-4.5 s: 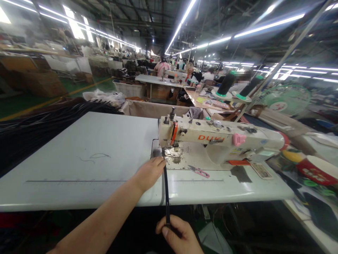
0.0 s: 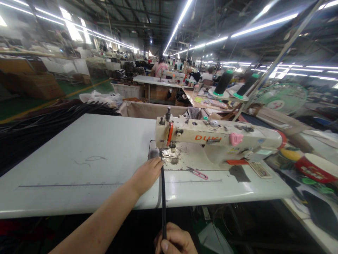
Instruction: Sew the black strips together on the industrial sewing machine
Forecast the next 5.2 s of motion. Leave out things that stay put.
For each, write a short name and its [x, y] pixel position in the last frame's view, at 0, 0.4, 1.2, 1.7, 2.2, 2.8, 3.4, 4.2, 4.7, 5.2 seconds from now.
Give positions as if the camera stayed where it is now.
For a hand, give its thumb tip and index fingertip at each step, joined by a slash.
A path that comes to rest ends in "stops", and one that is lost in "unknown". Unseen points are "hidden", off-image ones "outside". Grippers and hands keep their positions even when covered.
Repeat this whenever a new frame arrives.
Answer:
left hand: [160, 169]/[164, 163] [160, 170]/[164, 166] [160, 169]/[163, 166] [159, 169]/[162, 166] [153, 165]/[162, 159] [153, 165]/[161, 158] [160, 169]/[163, 167] stops

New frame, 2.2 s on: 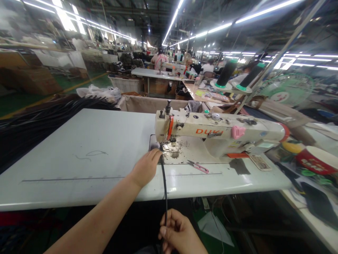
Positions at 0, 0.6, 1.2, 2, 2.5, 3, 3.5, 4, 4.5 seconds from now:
left hand: [154, 159]/[163, 153] [154, 159]/[162, 152] [161, 163]/[164, 161] stops
right hand: [158, 227]/[163, 225] [164, 226]/[159, 239] [165, 228]/[157, 246] [164, 217]/[160, 221] [166, 213]/[160, 228] [165, 214]/[160, 230] [165, 217]/[158, 230] [163, 220]/[160, 230] [165, 203]/[160, 209]

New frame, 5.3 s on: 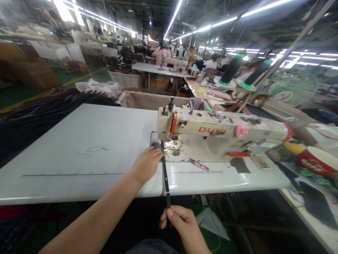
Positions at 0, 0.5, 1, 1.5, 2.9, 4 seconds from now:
long black strip: [166, 181] [166, 181] [166, 180] [166, 180] [168, 158] [169, 158]
left hand: [157, 157]/[164, 155] [156, 157]/[165, 155] [156, 157]/[164, 155] [155, 157]/[164, 151] [163, 133]/[163, 129] [166, 123]/[165, 124]
right hand: [167, 207]/[162, 222] [166, 207]/[161, 223] [166, 206]/[160, 222] [165, 207]/[159, 221] [176, 178]/[177, 185] [181, 168]/[183, 172]

